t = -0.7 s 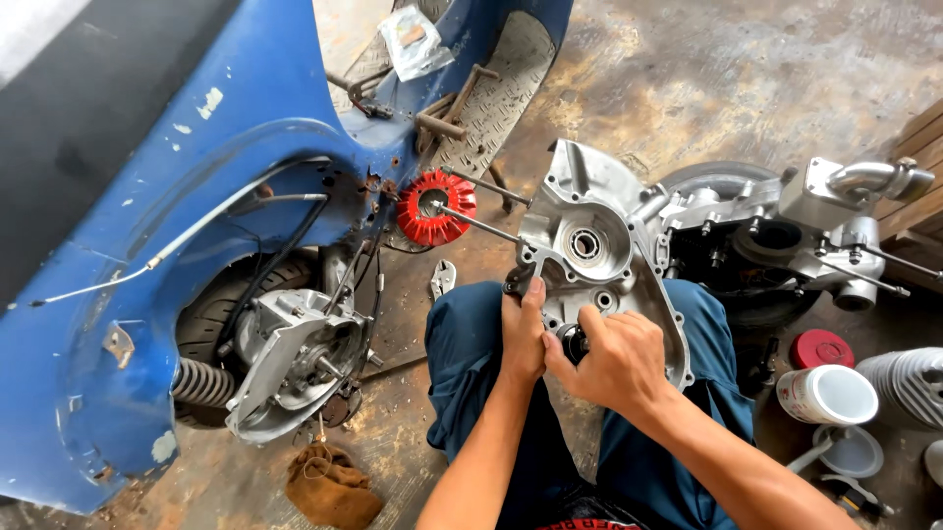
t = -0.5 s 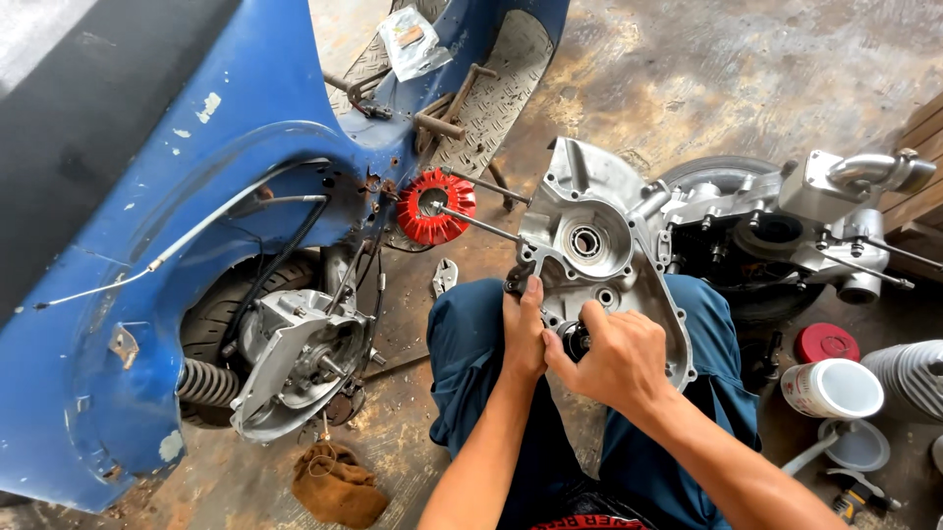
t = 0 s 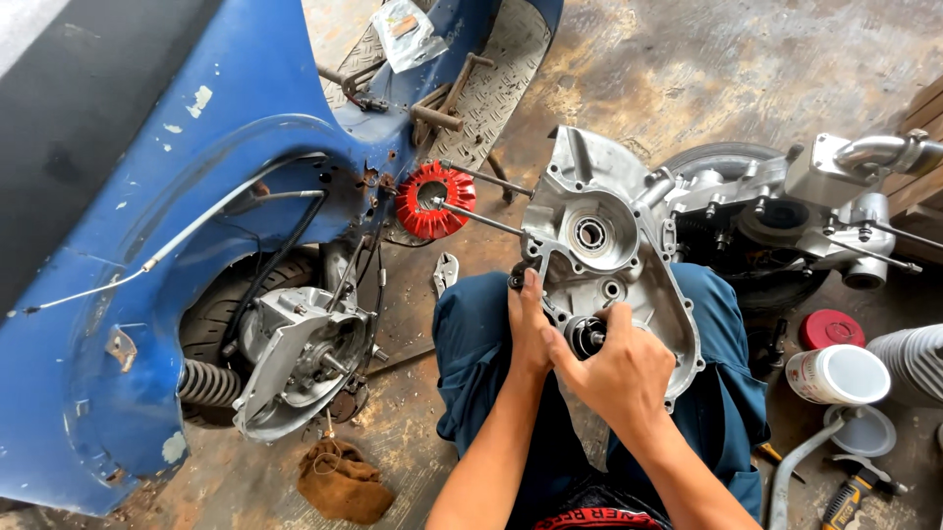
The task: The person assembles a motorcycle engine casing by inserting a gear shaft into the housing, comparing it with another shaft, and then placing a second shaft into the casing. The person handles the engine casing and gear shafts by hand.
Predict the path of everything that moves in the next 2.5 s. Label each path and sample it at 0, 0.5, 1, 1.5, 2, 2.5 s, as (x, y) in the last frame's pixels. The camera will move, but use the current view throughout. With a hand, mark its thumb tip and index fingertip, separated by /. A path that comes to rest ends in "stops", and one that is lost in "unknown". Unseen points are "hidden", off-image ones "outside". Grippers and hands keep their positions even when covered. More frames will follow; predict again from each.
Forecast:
left hand: (526, 276)/(549, 272) (522, 269)/(554, 259) (552, 259)/(552, 248) (527, 272)/(550, 267) (529, 274)/(560, 267) (532, 277)/(555, 267)
right hand: (545, 333)/(604, 320) (552, 320)/(600, 326) (559, 319)/(603, 330) (551, 334)/(600, 317) (562, 329)/(607, 312) (561, 330)/(608, 315)

